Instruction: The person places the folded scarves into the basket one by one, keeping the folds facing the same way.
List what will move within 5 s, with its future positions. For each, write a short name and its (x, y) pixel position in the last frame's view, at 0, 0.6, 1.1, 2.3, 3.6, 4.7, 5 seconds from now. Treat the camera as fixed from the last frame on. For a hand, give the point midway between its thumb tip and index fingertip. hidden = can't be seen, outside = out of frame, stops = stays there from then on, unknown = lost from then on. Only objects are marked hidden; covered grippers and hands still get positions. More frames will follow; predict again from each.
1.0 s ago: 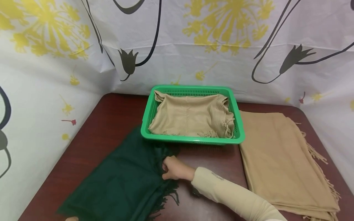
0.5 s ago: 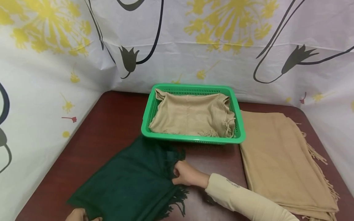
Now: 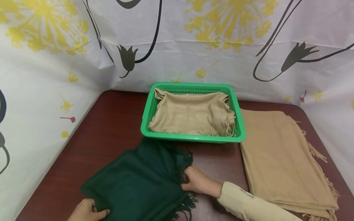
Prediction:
dark green folded scarf: (141, 184) (153, 183) (164, 183) (187, 182) stops
right hand: (188, 185) (198, 191) (206, 198) (231, 215) (235, 165) (223, 170) (219, 171)

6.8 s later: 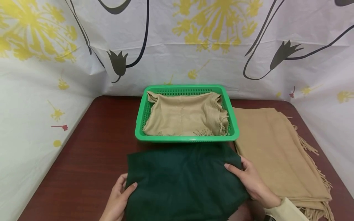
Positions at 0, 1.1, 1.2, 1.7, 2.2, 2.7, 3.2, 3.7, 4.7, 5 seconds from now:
dark green folded scarf: (184, 183) (190, 178) (190, 176) (192, 163) (190, 146) (188, 130) (188, 119) (188, 116) (187, 111) (187, 112)
left hand: (139, 178) (130, 178) (129, 176) (129, 162) (129, 139) (127, 116) (136, 106) (143, 97) (148, 91) (149, 92)
right hand: (228, 162) (251, 158) (253, 157) (254, 142) (251, 127) (246, 114) (239, 101) (236, 95) (225, 89) (224, 92)

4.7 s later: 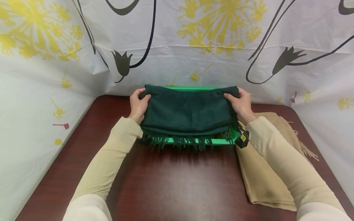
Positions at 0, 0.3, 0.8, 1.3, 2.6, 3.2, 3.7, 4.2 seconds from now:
left hand: (151, 92) (152, 92) (155, 97) (157, 101) (153, 108) (161, 122) (198, 151) (221, 170)
right hand: (228, 92) (227, 95) (226, 99) (225, 104) (244, 111) (284, 123) (297, 131) (294, 140)

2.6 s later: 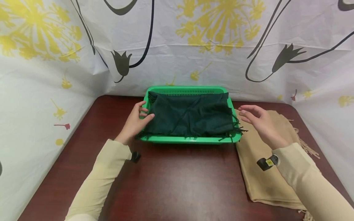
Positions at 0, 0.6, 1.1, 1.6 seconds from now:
left hand: (152, 108) (160, 122) (197, 150) (221, 168)
right hand: (244, 110) (284, 121) (297, 129) (295, 138)

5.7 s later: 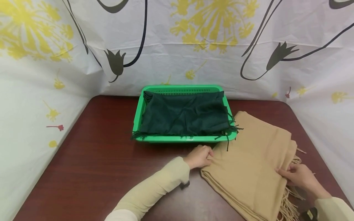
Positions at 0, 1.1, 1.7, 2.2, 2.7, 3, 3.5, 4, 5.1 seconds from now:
tan fringed folded scarf: (250, 166) (232, 174) (224, 179) stops
left hand: (214, 159) (193, 156) (186, 154) (184, 153) (173, 158) (168, 167) (171, 182) (178, 183) (187, 180)
right hand: (283, 174) (264, 196) (249, 207) (247, 208) (262, 194) (275, 173) (269, 162) (265, 160) (263, 166)

